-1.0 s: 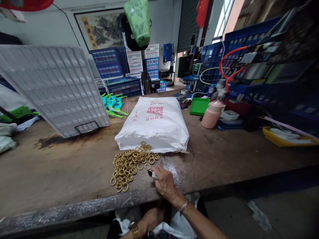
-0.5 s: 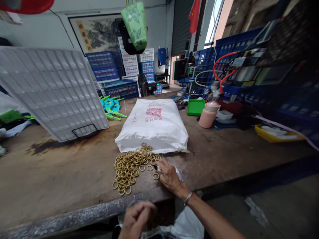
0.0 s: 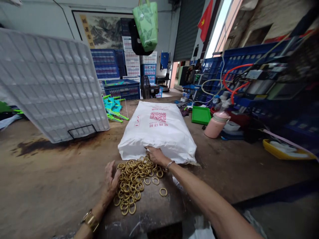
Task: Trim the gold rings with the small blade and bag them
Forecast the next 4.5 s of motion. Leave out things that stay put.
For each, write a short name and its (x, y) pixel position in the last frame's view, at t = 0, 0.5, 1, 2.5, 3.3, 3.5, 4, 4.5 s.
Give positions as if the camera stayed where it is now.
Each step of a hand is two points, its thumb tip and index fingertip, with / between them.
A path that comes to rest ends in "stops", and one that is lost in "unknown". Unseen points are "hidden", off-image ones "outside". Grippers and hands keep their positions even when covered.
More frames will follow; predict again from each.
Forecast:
small blade with white-wrapped handle: (147, 150) (143, 160) (148, 166) (169, 208) (164, 210) (164, 210) (158, 217) (160, 206)
pile of gold rings: (136, 179) (138, 183) (143, 191) (145, 185) stops
gold ring: (163, 192) (163, 192) (163, 192) (163, 208) (155, 217) (155, 218) (153, 218) (157, 228)
left hand: (118, 169)/(116, 162) (133, 170)/(133, 162) (141, 172)/(143, 166) (150, 208)/(143, 191) (156, 217)/(157, 225) (155, 219)/(156, 228) (153, 215)/(154, 225) (158, 229)/outside
right hand: (150, 154)/(144, 150) (143, 163)/(138, 162) (152, 171)/(145, 167) (166, 207)/(164, 204) (157, 209)/(158, 218) (156, 208)/(157, 218) (163, 223)/(155, 220) (166, 214)/(160, 206)

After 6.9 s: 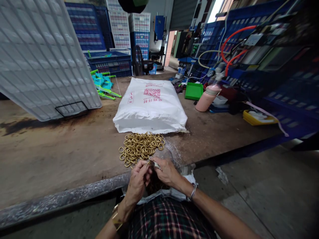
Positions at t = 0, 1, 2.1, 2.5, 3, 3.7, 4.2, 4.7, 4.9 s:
small blade with white-wrapped handle: (155, 164) (163, 147) (157, 156) (155, 156) (154, 162) (154, 163) (163, 148) (160, 155) (156, 160)
gold ring: hidden hidden (149, 161) (149, 161) (149, 162) (150, 162) (149, 170) hidden hidden
gold ring: hidden hidden hidden hidden hidden hidden hidden (155, 157) (148, 162)
right hand: (156, 166)/(152, 167) (164, 149)/(161, 141) (151, 156)/(152, 159) (150, 158)/(151, 161) (155, 164)/(151, 164) (158, 168)/(152, 164) (163, 149)/(163, 146) (155, 155)/(156, 156) (151, 159)/(152, 161)

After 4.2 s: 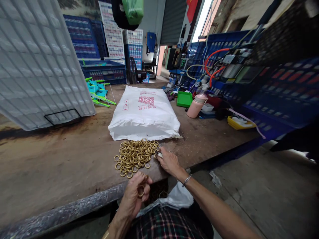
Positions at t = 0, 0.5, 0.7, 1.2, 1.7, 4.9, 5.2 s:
small blade with white-wrapped handle: (159, 154) (156, 161) (153, 166) (154, 162) (151, 170) (155, 161) (154, 162)
gold ring: hidden (151, 163) (145, 169) (147, 168) (147, 169) hidden hidden
left hand: (145, 172)/(147, 178) (144, 169)/(143, 173) (145, 168)/(144, 173) (148, 168)/(149, 174) (147, 169)/(147, 177) (153, 167)/(152, 173) (151, 167)/(149, 174)
right hand: (159, 155)/(159, 152) (152, 162)/(152, 163) (148, 166)/(149, 168) (149, 163)/(150, 168) (154, 175)/(149, 175) (151, 166)/(151, 166) (150, 163)/(150, 168)

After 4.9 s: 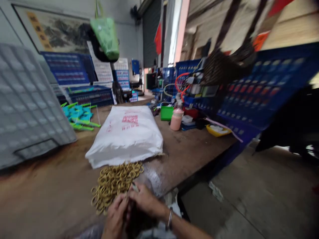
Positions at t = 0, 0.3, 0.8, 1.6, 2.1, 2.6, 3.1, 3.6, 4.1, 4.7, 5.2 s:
small blade with white-wrapped handle: (135, 188) (133, 189) (132, 201) (133, 202) (139, 181) (135, 173) (134, 188) (131, 190) (132, 191) (129, 202) (132, 195)
gold ring: (128, 196) (125, 198) (124, 197) (127, 199) (129, 204) (118, 208) hidden hidden hidden hidden hidden
gold ring: hidden hidden hidden hidden hidden hidden (129, 194) (124, 199) (124, 201) (122, 203) (123, 210)
left hand: (130, 197)/(131, 204) (127, 197)/(127, 206) (123, 198)/(124, 207) (126, 200)/(126, 209) (127, 205)/(128, 216) (120, 204)/(121, 203) (120, 193)/(122, 198) (123, 200)/(126, 206) (122, 201)/(124, 208) (118, 202)/(118, 209) (120, 210)/(119, 222)
right hand: (130, 195)/(130, 196) (128, 193)/(129, 198) (135, 206)/(128, 204) (138, 208)/(132, 204) (142, 185)/(138, 183) (136, 176)/(133, 172) (135, 189)/(130, 185) (125, 192)/(129, 201) (125, 192)/(127, 200) (130, 204)/(126, 208) (136, 200)/(133, 199)

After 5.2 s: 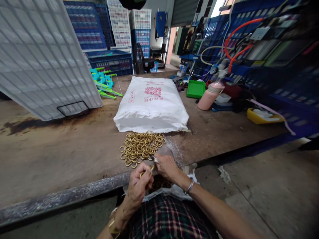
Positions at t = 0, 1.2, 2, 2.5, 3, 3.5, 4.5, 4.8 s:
small blade with white-wrapped handle: (155, 159) (158, 152) (154, 157) (152, 164) (151, 165) (150, 165) (157, 151) (155, 153)
gold ring: hidden (149, 158) (148, 163) (147, 163) (146, 164) (144, 163) hidden hidden
gold ring: hidden hidden hidden hidden hidden hidden (151, 148) (147, 156)
left hand: (150, 167)/(148, 176) (145, 162)/(146, 156) (147, 162)/(149, 168) (145, 162)/(146, 167) (146, 162)/(146, 169) (146, 164)/(144, 172) (144, 165)/(142, 165) (145, 156)/(146, 155)
right hand: (158, 163)/(154, 162) (151, 156)/(150, 156) (149, 158)/(151, 163) (154, 167)/(150, 168) (155, 167)/(151, 166) (154, 168)/(150, 164) (152, 150)/(151, 155) (149, 155)/(151, 161)

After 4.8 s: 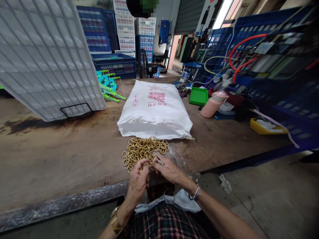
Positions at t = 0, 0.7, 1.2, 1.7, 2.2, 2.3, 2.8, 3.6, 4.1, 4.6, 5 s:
small blade with white-wrapped handle: (159, 161) (161, 159) (163, 164) (162, 172) (160, 169) (166, 162) (158, 155) (156, 153) (160, 161) (161, 168) (161, 168)
gold ring: (151, 164) (154, 167) (155, 173) (159, 171) (160, 179) (169, 192) (156, 193) hidden hidden hidden hidden
gold ring: hidden hidden hidden hidden hidden hidden hidden hidden (155, 156) (153, 173) (151, 173)
left hand: (149, 164)/(149, 162) (154, 166)/(154, 172) (157, 174)/(156, 178) (157, 173)/(155, 178) (163, 182)/(159, 189) (167, 188)/(163, 196) (155, 189)/(155, 189) (152, 189)/(152, 187) (152, 178)/(151, 180) (151, 170)/(149, 176) (149, 172)/(148, 176)
right hand: (153, 163)/(155, 169) (155, 164)/(157, 167) (156, 168)/(158, 174) (162, 174)/(158, 175) (167, 174)/(161, 168) (170, 168)/(165, 164) (157, 157)/(155, 155) (154, 154)/(153, 157) (158, 162)/(154, 161) (155, 169)/(153, 171) (155, 167)/(155, 173)

